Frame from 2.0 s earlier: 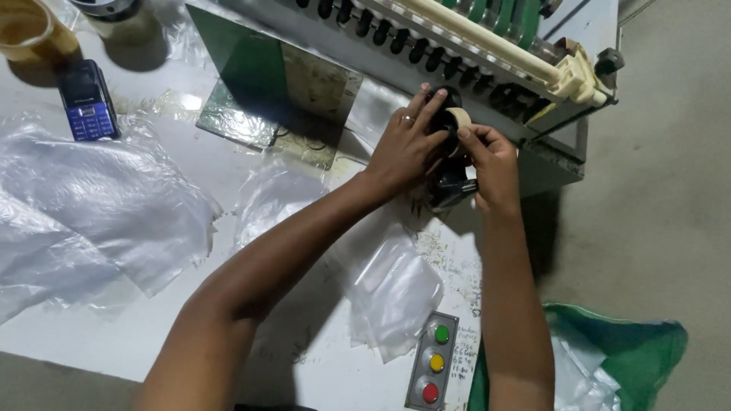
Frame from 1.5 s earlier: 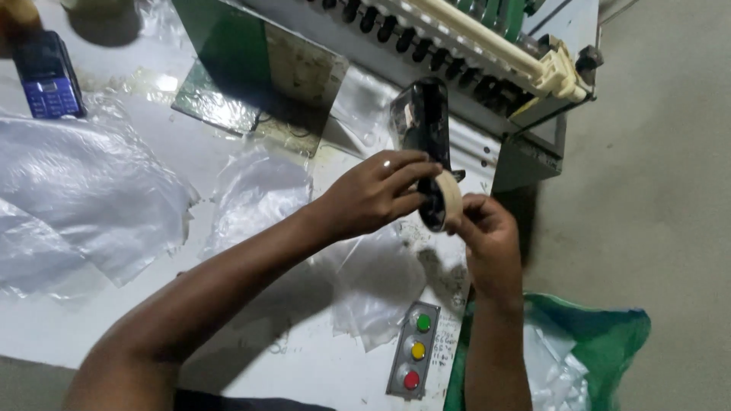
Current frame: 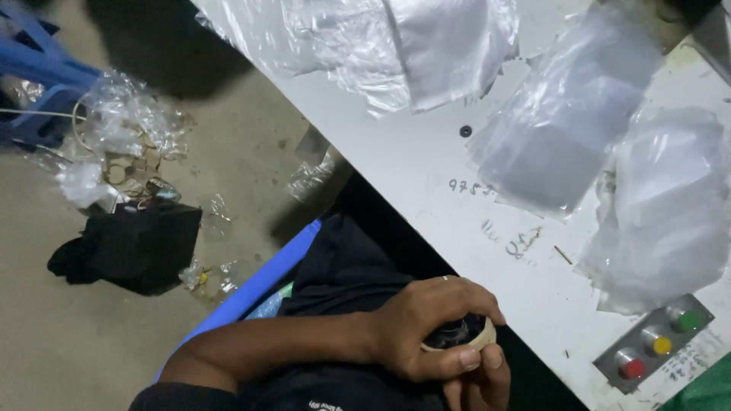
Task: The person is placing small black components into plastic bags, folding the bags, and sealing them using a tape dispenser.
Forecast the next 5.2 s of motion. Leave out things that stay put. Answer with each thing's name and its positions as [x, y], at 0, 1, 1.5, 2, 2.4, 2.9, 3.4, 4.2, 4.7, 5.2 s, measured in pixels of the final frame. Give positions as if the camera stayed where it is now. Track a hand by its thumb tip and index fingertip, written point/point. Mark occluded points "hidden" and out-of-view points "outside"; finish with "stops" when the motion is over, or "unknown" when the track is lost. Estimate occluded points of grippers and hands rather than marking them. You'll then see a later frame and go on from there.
black octagonal dispenser hub: [455, 332] [463, 346] [466, 342] [459, 334] [462, 331] [442, 304] [498, 272] [481, 247] stops
pair of empty cardboard tape cores: [477, 340] [491, 372] [479, 386] [455, 382] [466, 383] [474, 378] [588, 377] [452, 251] hidden hidden
left hand: [471, 343]/[495, 319] [498, 399]/[530, 337] [495, 386]/[530, 330] [493, 361]/[521, 333] [502, 350]/[520, 327] [490, 275]/[511, 279] [525, 306]/[555, 252] [442, 228]/[447, 227] outside outside

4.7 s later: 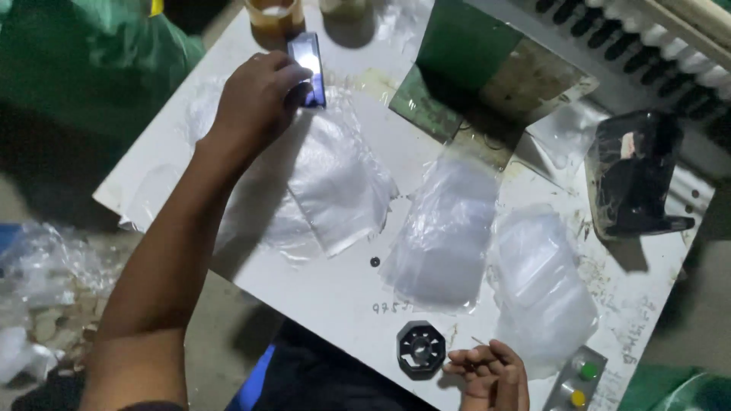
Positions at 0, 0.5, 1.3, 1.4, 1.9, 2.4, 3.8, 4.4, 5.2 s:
pair of yellowish tape rolls: hidden [346, 9] [345, 3] [345, 2] [441, 204] [469, 282] [384, 321] [415, 333] [407, 322]
thin yellowish tape roll: hidden hidden hidden hidden [459, 208] [481, 290] [390, 330] [421, 344] [421, 325]
thin yellowish tape roll: hidden hidden hidden hidden [472, 209] [494, 299] [396, 341] [427, 357] [433, 331]
clear plastic tape wrapper: hidden hidden hidden hidden [474, 206] [500, 298] [400, 343] [427, 381] [452, 331]
left hand: [299, 90]/[306, 80] [334, 24]/outside unknown
right hand: [512, 365]/[492, 346] [502, 303]/[488, 289] [358, 44]/outside [358, 49]/[342, 3] [454, 245]/[460, 231] [464, 331]/[473, 322] [440, 363]/[462, 311] [469, 358]/[451, 336] [441, 369]/[445, 365]

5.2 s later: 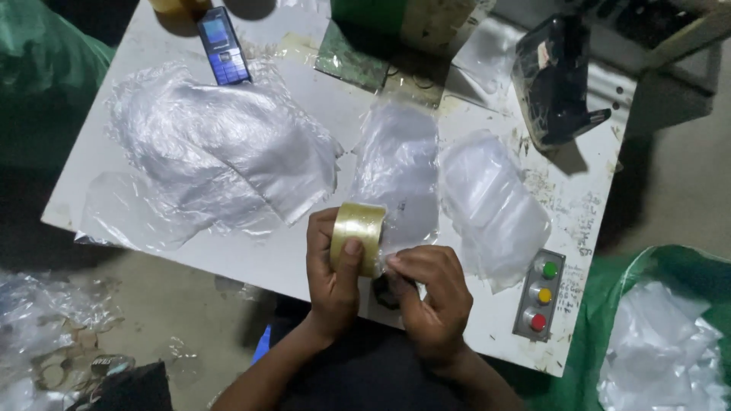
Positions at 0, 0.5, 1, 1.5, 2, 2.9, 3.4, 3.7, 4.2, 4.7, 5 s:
pair of yellowish tape rolls: [347, 237] [329, 233] [348, 240] [351, 235] [352, 232] [375, 223] [303, 192] [317, 197] [357, 232] [389, 273] [371, 285]
thin yellowish tape roll: [364, 240] [341, 234] [364, 239] [368, 233] [367, 227] [412, 235] [500, 284] [497, 303] [481, 309] stops
thin yellowish tape roll: [376, 242] [350, 235] [373, 241] [377, 235] [377, 226] [425, 239] [506, 289] [498, 300] [482, 304] stops
clear plastic tape wrapper: [392, 237] [384, 240] [388, 254] [387, 245] [385, 280] [393, 236] [368, 160] [374, 242] [361, 328] [398, 334] [552, 310]
left hand: [351, 243]/[355, 233] [341, 229]/[341, 235] [357, 237]/[366, 239] [359, 227]/[363, 241] [342, 223]/[361, 234] [374, 249]/[365, 249] [266, 207]/[288, 211] [271, 209]/[296, 219] [318, 236]/[340, 250] [360, 256]/[387, 273] [370, 287]/[370, 279]
right hand: [388, 272]/[390, 266] [412, 277]/[422, 269] [370, 282]/[380, 277] [364, 282]/[381, 285] [383, 286]/[389, 261] [407, 275]/[407, 268] [482, 305]/[497, 313] [469, 311]/[483, 316] [378, 310]/[435, 248] [423, 259]/[430, 244] [580, 265]/[572, 263]

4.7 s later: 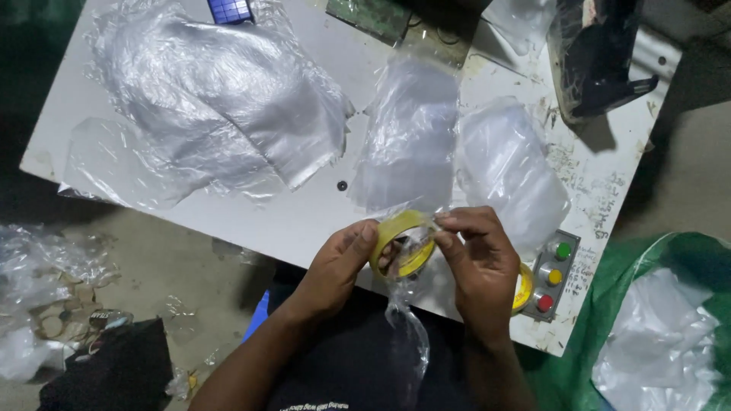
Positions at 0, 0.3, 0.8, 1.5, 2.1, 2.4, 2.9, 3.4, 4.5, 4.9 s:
pair of yellowish tape rolls: [402, 244] [382, 256] [370, 220] [413, 184] [379, 117] outside outside outside hidden hidden
clear plastic tape wrapper: [409, 308] [575, 292] hidden hidden hidden hidden hidden hidden hidden hidden
left hand: [372, 225]/[399, 243] [381, 257]/[380, 249] [367, 213]/[370, 213] [311, 89]/[307, 84] outside outside outside outside [392, 194]/[388, 179] [420, 273]/[410, 223]
right hand: [442, 231]/[450, 215] [612, 246]/[604, 243] [477, 398]/[485, 371] [431, 183]/[436, 155] [396, 106]/[396, 92] outside outside outside [515, 241]/[514, 229] [493, 265]/[496, 255]

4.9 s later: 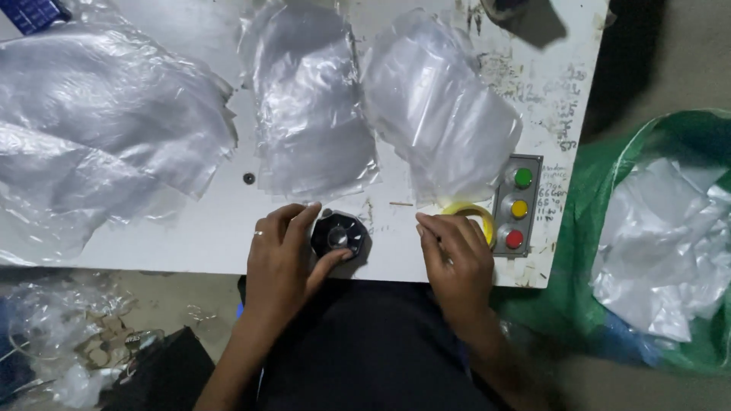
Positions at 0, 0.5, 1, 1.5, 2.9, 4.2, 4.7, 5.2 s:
black octagonal dispenser hub: [338, 236] [340, 232] [321, 232] stops
thin yellowish tape roll: [467, 225] [484, 222] [465, 254] [353, 322] [315, 333] [317, 334] [334, 333] [360, 340]
thin yellowish tape roll: [469, 221] [489, 222] [475, 255] [366, 321] [321, 327] [325, 329] [343, 327] [369, 344]
left hand: [345, 254]/[315, 205] [348, 252]/[342, 205] [382, 295]/[372, 276] [358, 346]/[355, 290] [322, 336]/[312, 317] [293, 318]/[315, 318] [312, 324]/[331, 306] [374, 381]/[365, 338]
right hand: [418, 227]/[416, 216] [408, 209]/[416, 205] [457, 272]/[463, 270] [363, 363]/[355, 345] [329, 334]/[320, 346] [336, 342]/[329, 359] [354, 342]/[349, 316] [393, 300]/[373, 319]

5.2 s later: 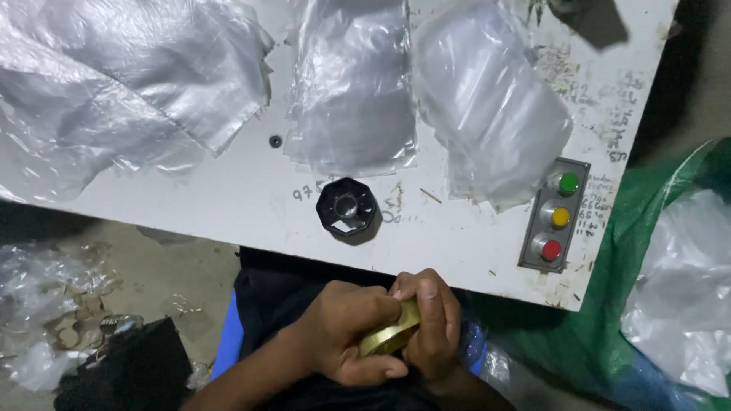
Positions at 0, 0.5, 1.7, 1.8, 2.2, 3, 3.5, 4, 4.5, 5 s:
thin yellowish tape roll: [387, 326] [379, 333] [371, 316] [372, 317] [360, 304] [392, 293] [365, 286] [347, 273] [281, 202] [271, 206]
thin yellowish tape roll: [394, 335] [388, 342] [403, 347] [433, 345] [460, 245] [465, 259] [465, 259] [465, 259] [466, 256] [355, 288]
left hand: [403, 375]/[393, 325] [351, 410]/[364, 334] [323, 389]/[358, 324] [321, 368]/[364, 314] [297, 313]/[346, 299] [348, 304]/[362, 291] [324, 271]/[325, 266] [313, 271]/[307, 231] [260, 211]/[241, 200] [339, 288]/[336, 239]
right hand: [430, 285]/[402, 306] [425, 292]/[393, 309] [464, 291]/[419, 304] [492, 286]/[438, 298] [485, 210]/[493, 213] [403, 268]/[389, 257] [381, 319]/[382, 292] [369, 312]/[357, 300] [432, 272]/[450, 262] [383, 326]/[373, 319]

